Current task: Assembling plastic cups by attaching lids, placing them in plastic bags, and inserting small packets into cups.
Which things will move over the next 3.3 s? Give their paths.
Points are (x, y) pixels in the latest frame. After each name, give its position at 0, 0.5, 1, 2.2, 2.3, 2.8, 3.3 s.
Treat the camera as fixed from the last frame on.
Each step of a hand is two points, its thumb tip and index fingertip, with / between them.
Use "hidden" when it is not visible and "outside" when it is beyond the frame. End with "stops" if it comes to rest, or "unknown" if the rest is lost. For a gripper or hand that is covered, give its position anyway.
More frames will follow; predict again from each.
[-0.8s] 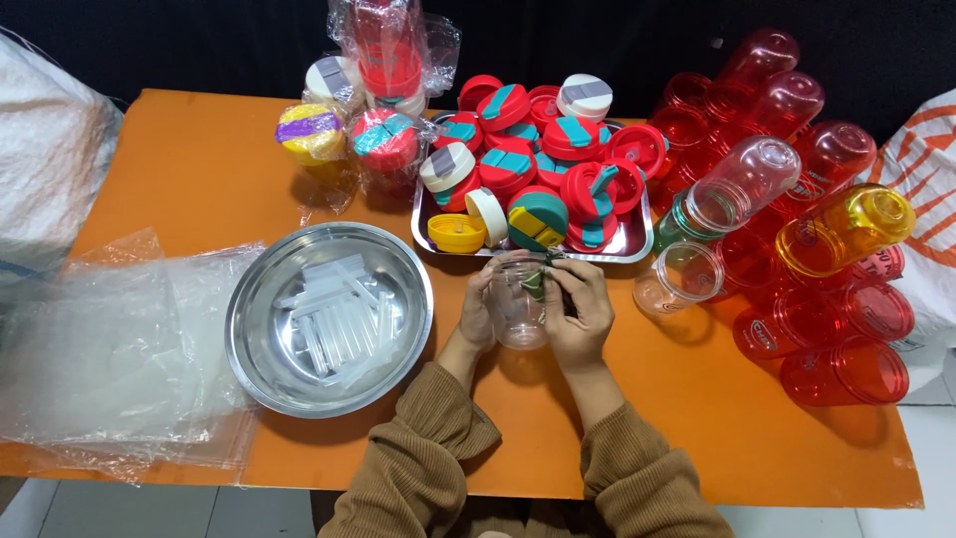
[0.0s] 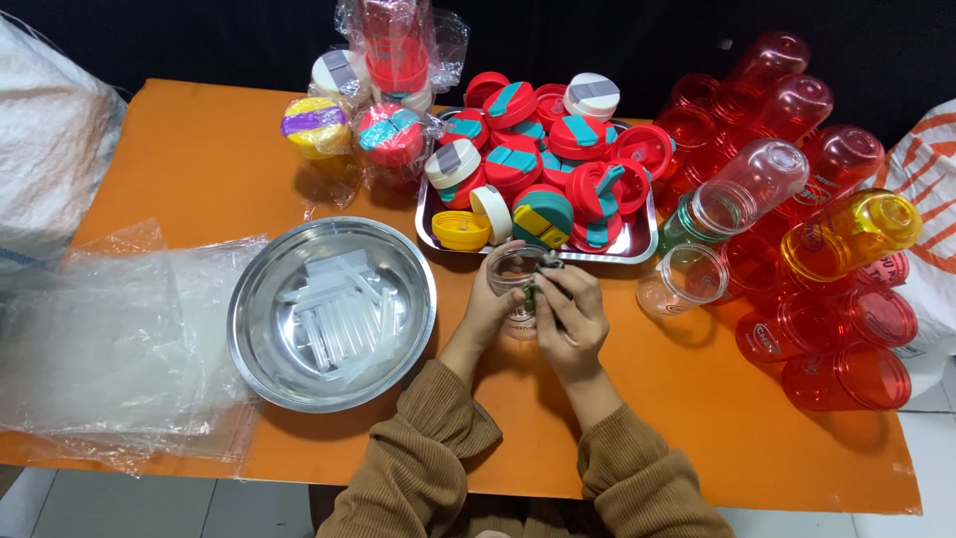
green patterned cloth: (538, 285) (546, 282) (546, 282) (551, 292) (544, 292) (536, 292) (564, 300)
left hand: (527, 296)/(516, 237) (519, 281)/(514, 238) (521, 295)/(510, 245) (510, 281)/(509, 249) (501, 274)/(506, 248) (510, 275)/(512, 236) (512, 300)/(531, 264)
right hand: (539, 288)/(537, 279) (554, 277)/(555, 264) (549, 278)/(548, 272) (556, 288)/(556, 274) (547, 291)/(547, 278) (539, 292)/(538, 278) (574, 278)/(561, 273)

